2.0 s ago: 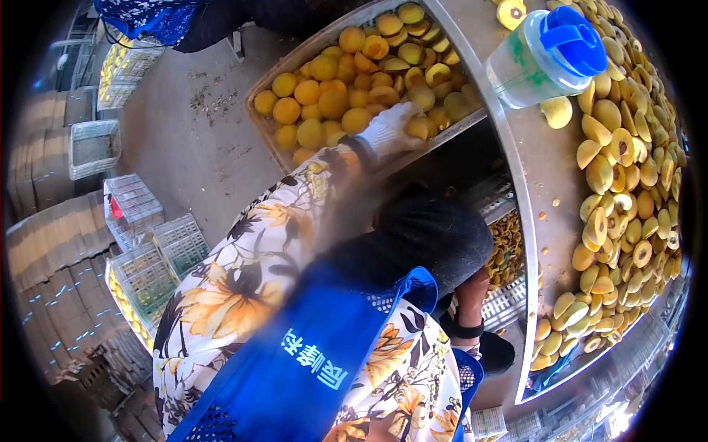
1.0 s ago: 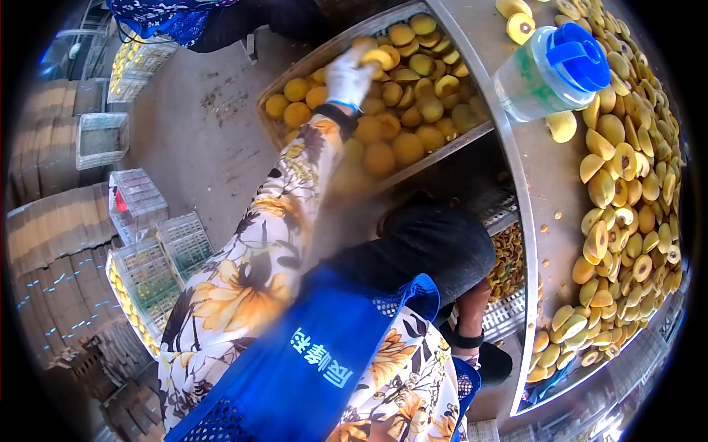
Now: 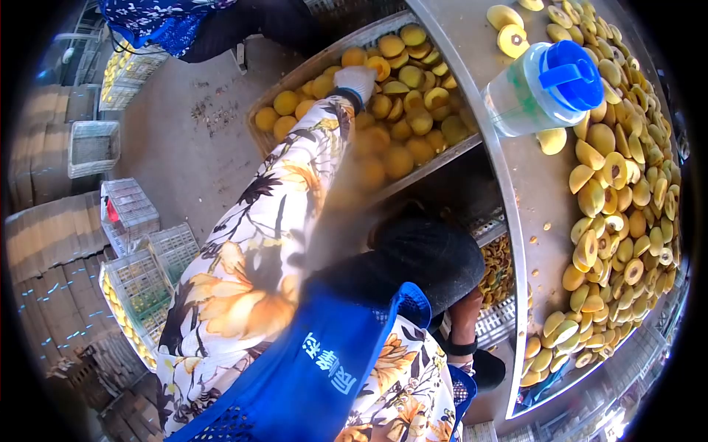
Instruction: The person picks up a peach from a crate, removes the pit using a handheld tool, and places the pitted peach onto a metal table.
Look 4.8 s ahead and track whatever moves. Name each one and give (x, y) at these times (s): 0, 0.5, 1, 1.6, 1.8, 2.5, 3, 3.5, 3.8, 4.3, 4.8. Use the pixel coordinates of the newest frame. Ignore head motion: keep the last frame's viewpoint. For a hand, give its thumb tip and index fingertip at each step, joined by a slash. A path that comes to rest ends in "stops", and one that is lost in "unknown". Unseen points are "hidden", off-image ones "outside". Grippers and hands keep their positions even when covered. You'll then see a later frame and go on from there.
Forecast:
wooden-handled pitting tool: hidden (474, 307) (455, 316) (486, 366) (502, 365) (524, 370) (547, 378) (543, 357) (526, 355) (523, 360) (518, 356)
yellow peach half: hidden hidden hidden hidden hidden hidden (560, 360) (537, 349) (538, 344) (538, 360) (532, 347)
left hand: (371, 82)/(368, 82) (351, 145)/(348, 136) (345, 174)/(342, 159) (368, 195)/(371, 190) (464, 229)/(457, 207) (560, 336)/(580, 307) (548, 367)/(580, 350) (554, 339)/(551, 336) (551, 337)/(551, 325) (550, 349)/(553, 346) (552, 341)/(545, 341)
right hand: (451, 282)/(461, 275) (461, 305)/(472, 299) (444, 315)/(455, 313) (475, 370)/(479, 372) (491, 369)/(507, 364) (515, 374)/(523, 370) (544, 376)/(553, 371) (534, 357)/(542, 354) (513, 358)/(516, 362) (511, 361)/(515, 364) (501, 362)/(509, 363)

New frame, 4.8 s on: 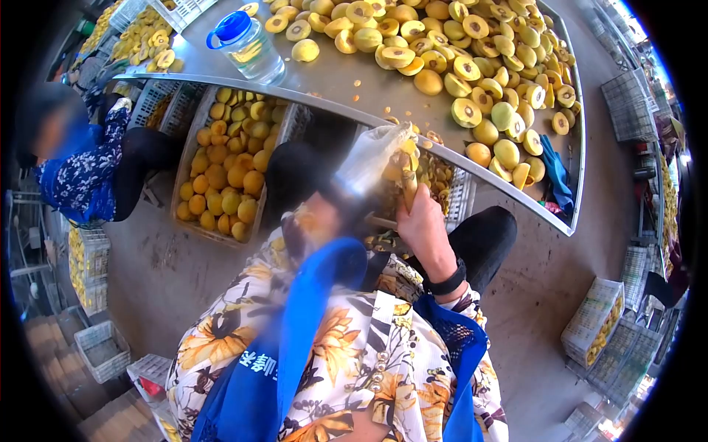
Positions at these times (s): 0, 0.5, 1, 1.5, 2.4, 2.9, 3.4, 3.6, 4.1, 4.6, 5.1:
wooden-handled pitting tool: (409, 182) (415, 181) (402, 188) (391, 198) (372, 169) (358, 164) (357, 163) (345, 166) (349, 171) (335, 168) (338, 157)
yellow peach half: (403, 158) (417, 154) (407, 158) (396, 164) hidden hidden hidden hidden hidden hidden hidden
left hand: (405, 128)/(415, 142) (407, 126)/(420, 133) (408, 139)/(411, 141) (397, 137)/(401, 153) (225, 140)/(220, 133) (239, 148)/(244, 135) (217, 152)/(214, 147) (225, 203)/(221, 192) (221, 206)/(225, 196) (222, 208)/(224, 199) (217, 178)/(196, 172)
right hand: (399, 204)/(411, 198) (403, 198)/(415, 191) (390, 200)/(399, 196) (381, 216)/(376, 211) (358, 187)/(358, 181) (345, 180)/(345, 178) (344, 178)/(345, 176) (333, 180)/(334, 178) (335, 187)/(336, 185) (322, 184)/(324, 182) (327, 174)/(329, 171)

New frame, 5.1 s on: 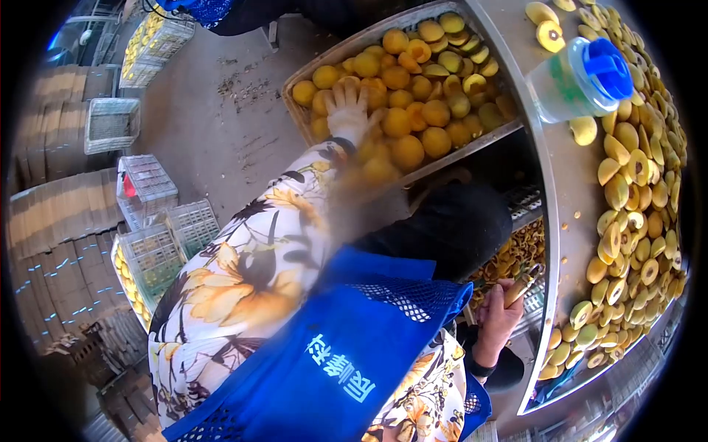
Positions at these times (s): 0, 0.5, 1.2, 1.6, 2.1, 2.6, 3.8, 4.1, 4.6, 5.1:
wooden-handled pitting tool: (518, 288) (518, 275) (521, 281) (520, 282) (515, 285) (524, 291) (554, 354) (530, 357) stops
yellow peach half: hidden hidden hidden hidden hidden hidden (547, 344) (550, 351) (545, 359) (536, 325)
left hand: (381, 113)/(363, 83) (394, 97)/(367, 74) (441, 105)/(430, 78) (421, 154)/(414, 144) (427, 170)/(420, 164) (436, 175)/(430, 165) (559, 337)/(568, 319) (557, 350)/(563, 338) (559, 351)/(559, 349) (546, 311)/(540, 319)
right hand: (498, 286)/(500, 283) (500, 270)/(504, 266) (507, 276)/(511, 273) (504, 278)/(508, 274) (500, 281)/(504, 278) (514, 288)/(521, 282) (545, 348)/(563, 341) (521, 358)/(522, 360) (510, 357)/(514, 355) (524, 359)/(515, 357)

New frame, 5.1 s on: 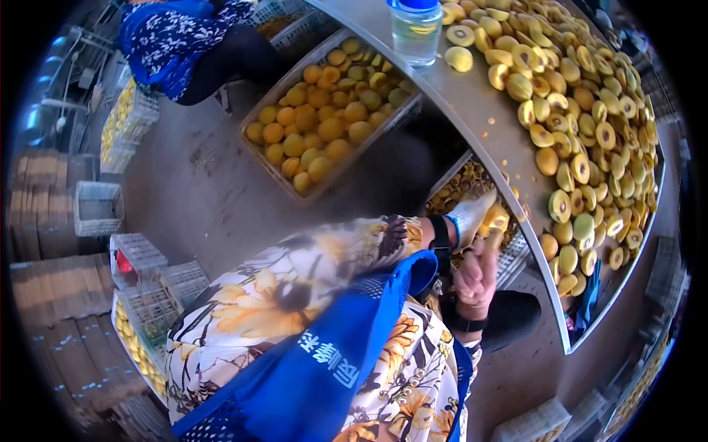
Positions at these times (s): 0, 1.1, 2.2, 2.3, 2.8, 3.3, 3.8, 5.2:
wooden-handled pitting tool: (492, 242) (483, 224) (536, 289) (543, 291) (555, 260) (521, 267) (494, 265) (508, 264)
yellow peach half: (560, 204) (560, 204) hidden hidden (526, 229) (521, 235) (505, 235) hidden
left hand: (492, 197)/(498, 215) (340, 111)/(326, 96) (569, 230)/(573, 220) (570, 230)/(571, 223) (549, 218)/(553, 218) (542, 228)/(543, 226) (533, 228)/(533, 228) (488, 248)/(481, 240)
right hand: (496, 250)/(481, 251) (466, 229)/(462, 231) (524, 284)/(526, 280) (532, 286)/(535, 282) (546, 254)/(554, 243) (506, 272)/(514, 276) (482, 273)/(489, 271) (492, 264)/(492, 261)

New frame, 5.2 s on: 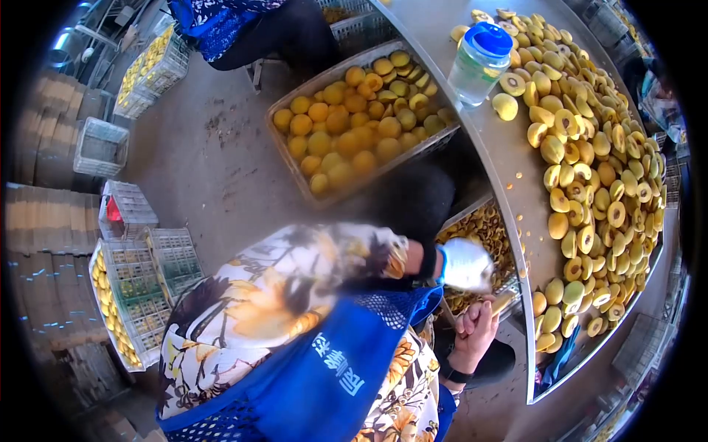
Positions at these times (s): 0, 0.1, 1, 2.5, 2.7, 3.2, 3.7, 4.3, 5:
wooden-handled pitting tool: (502, 303) (503, 302) (478, 253) (533, 297) (525, 312) (504, 309) (520, 310) (511, 303) (529, 291)
yellow peach half: hidden hidden hidden (525, 293) (529, 290) (525, 297) (512, 218) hidden hidden
orange-yellow peach half: (558, 225) (558, 225) (558, 225) (558, 225) (558, 225) (558, 225) (558, 225) (558, 242) (528, 256)
left hand: (486, 284)/(481, 275) (501, 227)/(492, 217) (374, 112)/(382, 106) (526, 295)/(543, 278) (538, 286)/(543, 270) (542, 282)/(539, 289) (515, 199)/(520, 203) (571, 247)/(577, 234) (562, 252)/(559, 263)
right hand: (488, 300)/(488, 296) (487, 300)/(488, 296) (458, 254)/(458, 254) (525, 296)/(536, 293) (516, 312)/(521, 315) (490, 309)/(495, 309) (515, 313)/(504, 308) (497, 304)/(494, 304) (520, 295)/(530, 292)

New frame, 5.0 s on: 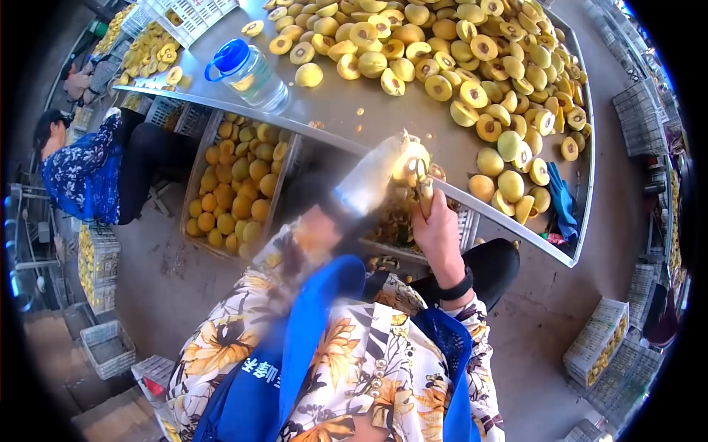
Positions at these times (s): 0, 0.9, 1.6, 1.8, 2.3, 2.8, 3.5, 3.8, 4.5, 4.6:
wooden-handled pitting tool: (425, 193) (403, 205) (394, 213) (388, 212) (391, 212) (435, 200) (406, 204) (395, 214) (397, 205) (411, 202)
orange-yellow peach half: (410, 164) (406, 178) (409, 188) (408, 187) hidden hidden hidden hidden hidden hidden
yellow peach half: (392, 83) (392, 83) (392, 83) (392, 83) (392, 83) (415, 102) (405, 172) (398, 180) (384, 159) (373, 147)
left hand: (401, 137)/(420, 146) (403, 175)/(403, 154) (403, 165)/(407, 165) (397, 158)/(404, 162) (312, 104)/(297, 95) (413, 102)/(406, 82) (393, 154)/(400, 149) (390, 159)/(400, 157) (361, 134)/(383, 145) (346, 125)/(370, 132)
right hand: (418, 206)/(428, 194) (391, 219)/(396, 212) (381, 234)/(382, 229) (377, 235)/(376, 229) (379, 228)/(384, 230) (418, 212)/(430, 199) (393, 217)/(407, 215) (382, 227)/(396, 220) (389, 224)/(378, 217) (397, 221)/(392, 214)

